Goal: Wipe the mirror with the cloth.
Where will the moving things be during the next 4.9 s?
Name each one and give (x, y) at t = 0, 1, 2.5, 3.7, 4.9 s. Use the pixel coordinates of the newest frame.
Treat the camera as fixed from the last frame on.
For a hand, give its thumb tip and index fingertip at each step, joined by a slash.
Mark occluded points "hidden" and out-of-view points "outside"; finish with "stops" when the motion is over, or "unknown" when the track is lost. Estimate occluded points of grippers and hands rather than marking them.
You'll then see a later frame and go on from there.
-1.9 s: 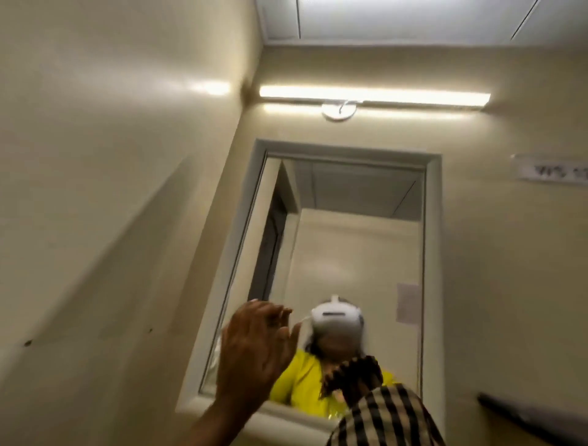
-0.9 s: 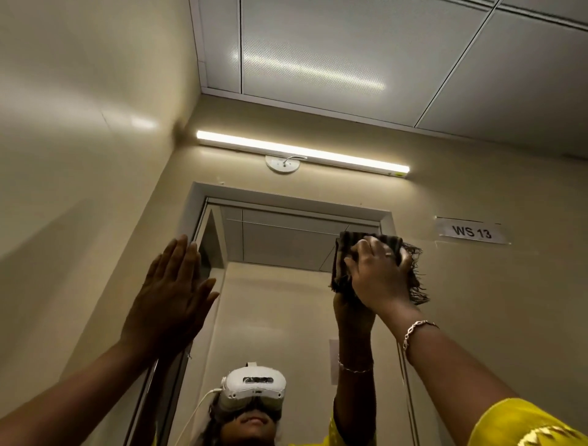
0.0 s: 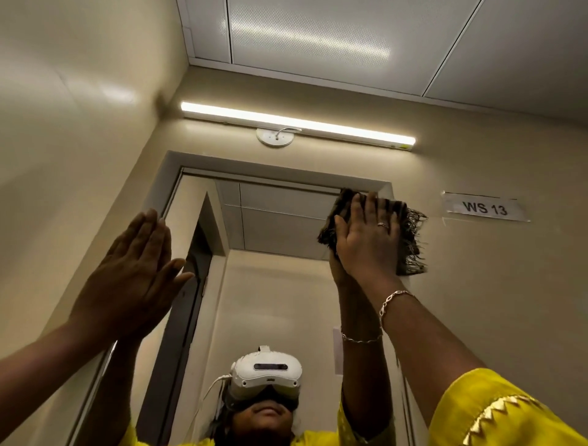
black and beige checked cloth: (375, 232) (233, 211) (369, 235) (231, 252) (290, 277)
left hand: (184, 260)/(160, 222) (139, 256)/(149, 211) (191, 267)/(157, 221) (151, 258)/(155, 220) (186, 273)/(155, 220)
right hand: (341, 215)/(359, 190) (192, 190)/(218, 165) (333, 221)/(344, 193) (186, 235)/(214, 201) (250, 272)/(263, 234)

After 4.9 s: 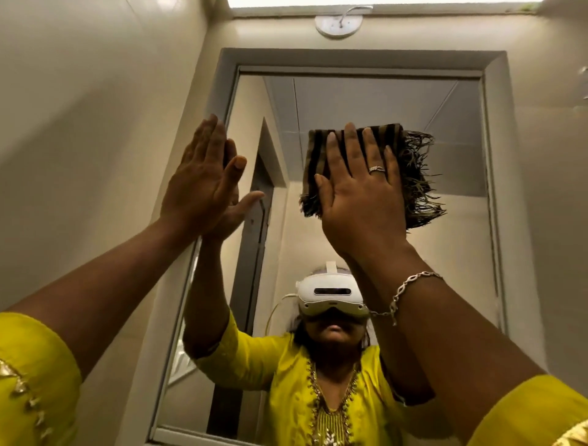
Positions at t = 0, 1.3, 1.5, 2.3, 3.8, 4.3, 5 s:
black and beige checked cloth: (366, 177) (340, 199) (293, 193) (282, 213) (377, 259) (263, 227) (298, 274)
left hand: (256, 178)/(219, 125) (235, 166)/(217, 129) (213, 165)/(210, 133) (205, 167)/(203, 186) (186, 170)/(202, 197) (190, 172)/(203, 202) (189, 166)/(195, 214)
right hand: (321, 171)/(333, 130) (292, 183)/(320, 142) (246, 178)/(269, 136) (235, 216)/(255, 176) (328, 239)/(359, 200) (212, 222)/(240, 183) (251, 277)/(265, 230)

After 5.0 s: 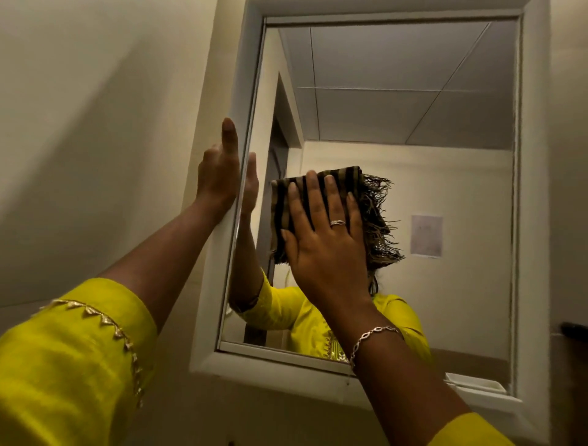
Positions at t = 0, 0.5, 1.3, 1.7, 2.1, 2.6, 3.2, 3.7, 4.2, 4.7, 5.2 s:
black and beige checked cloth: (331, 221) (446, 232) (468, 282) (351, 264) (281, 255) (304, 275) (410, 297) (485, 304) (451, 323) (331, 308) (278, 294)
right hand: (290, 224)/(300, 183) (400, 234)/(410, 190) (413, 260)/(452, 225) (305, 256)/(333, 216) (236, 254)/(257, 212) (264, 288)/(272, 242) (368, 308)/(373, 258) (437, 305)/(450, 257) (393, 318)/(422, 272) (282, 312)/(300, 263) (237, 320)/(237, 272)

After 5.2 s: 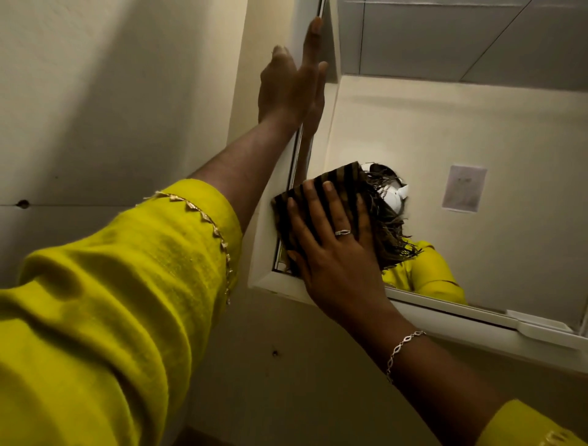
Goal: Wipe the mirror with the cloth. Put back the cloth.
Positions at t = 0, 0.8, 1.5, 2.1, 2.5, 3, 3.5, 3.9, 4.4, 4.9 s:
black and beige checked cloth: (338, 221) (390, 242) (561, 272) outside outside outside outside outside outside outside
left hand: (309, 33)/(300, 60) (306, 33)/(298, 62) (441, 237)/(422, 171) (522, 391)/(545, 333) (527, 389)/(549, 331) (546, 410)/(560, 344) outside outside outside outside
right hand: (295, 243)/(296, 196) (388, 264)/(346, 267) (581, 284)/(492, 297) outside/(542, 303) outside outside outside outside outside outside

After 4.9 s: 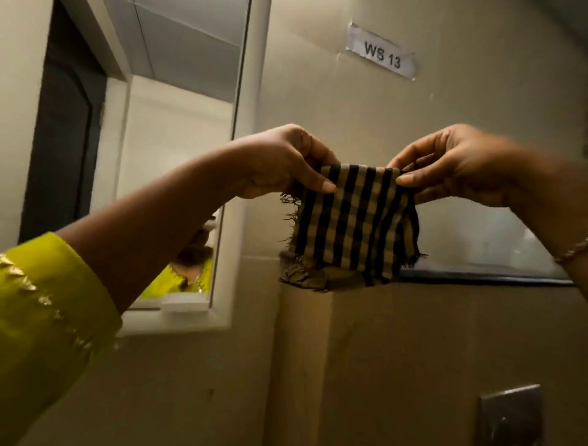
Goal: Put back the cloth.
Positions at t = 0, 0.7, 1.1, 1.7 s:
black and beige checked cloth: (354, 225) (344, 241) (360, 253) (371, 256)
left hand: (330, 189)/(343, 184) (338, 224)/(343, 217) (350, 245)/(357, 238) (362, 250)/(356, 250)
right hand: (402, 184)/(390, 179) (383, 228)/(377, 225) (395, 248)/(390, 247) (413, 257)/(388, 258)

